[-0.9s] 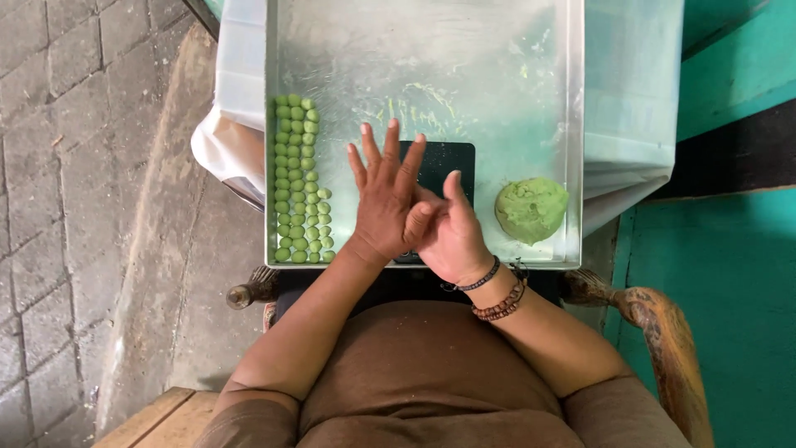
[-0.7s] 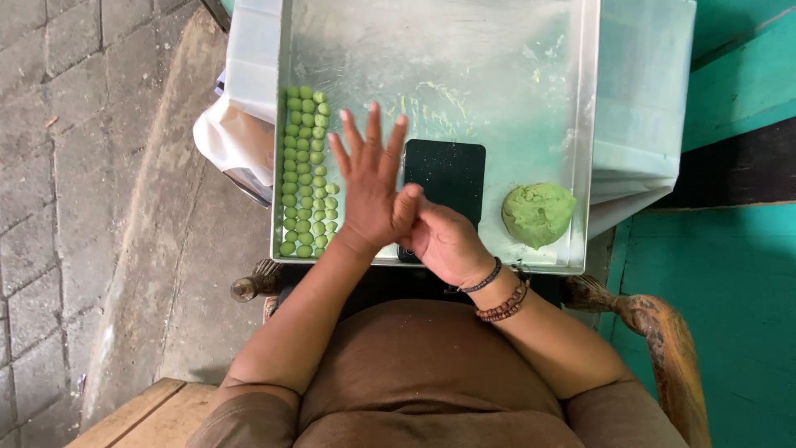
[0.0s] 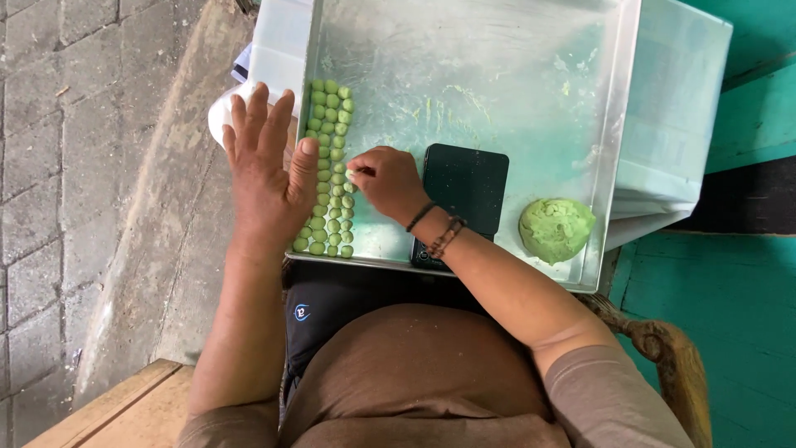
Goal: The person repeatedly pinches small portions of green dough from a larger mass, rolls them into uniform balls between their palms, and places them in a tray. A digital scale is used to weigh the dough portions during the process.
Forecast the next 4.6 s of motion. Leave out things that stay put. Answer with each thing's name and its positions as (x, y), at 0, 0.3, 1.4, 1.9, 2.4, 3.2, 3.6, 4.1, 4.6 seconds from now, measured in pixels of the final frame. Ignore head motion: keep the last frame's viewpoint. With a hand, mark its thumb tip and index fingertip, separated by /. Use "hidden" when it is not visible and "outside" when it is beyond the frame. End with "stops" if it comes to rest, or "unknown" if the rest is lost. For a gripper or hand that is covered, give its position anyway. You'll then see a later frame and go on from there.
small green dough piece: hidden hidden hidden hidden hidden hidden hidden (574, 254) (581, 227)
left hand: (313, 142)/(288, 94) (294, 138)/(284, 121) (312, 136)/(307, 166) (293, 143)/(285, 173) (293, 141)/(289, 168) (296, 141)/(286, 172) (298, 141)/(297, 162) (296, 141)/(289, 171) (299, 142)/(286, 174)
right hand: (352, 174)/(350, 167) (350, 177)/(348, 173) (577, 235)/(580, 235) (566, 237)/(552, 238) (553, 250)/(551, 235) (559, 245)/(560, 255) (589, 255)/(564, 249) (578, 257)/(569, 243) (576, 231)/(584, 211)

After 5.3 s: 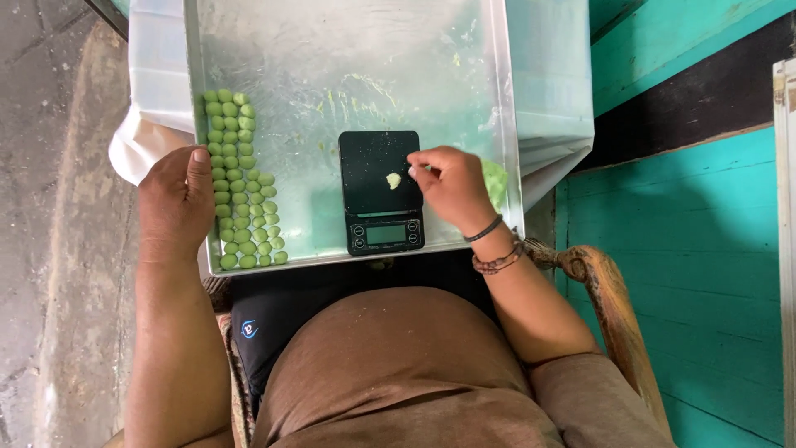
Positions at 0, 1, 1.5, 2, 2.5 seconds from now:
small green dough piece: (393, 180) (370, 176) hidden hidden hidden
left hand: (200, 152)/(204, 181) (351, 157)/(360, 128) (409, 184)/(405, 139) (472, 280)/(473, 163) (468, 243)/(459, 146)
right hand: (412, 169)/(407, 159) (367, 175)/(364, 169) (392, 160)/(359, 147) (454, 145)/(368, 121) (501, 151)/(405, 109)

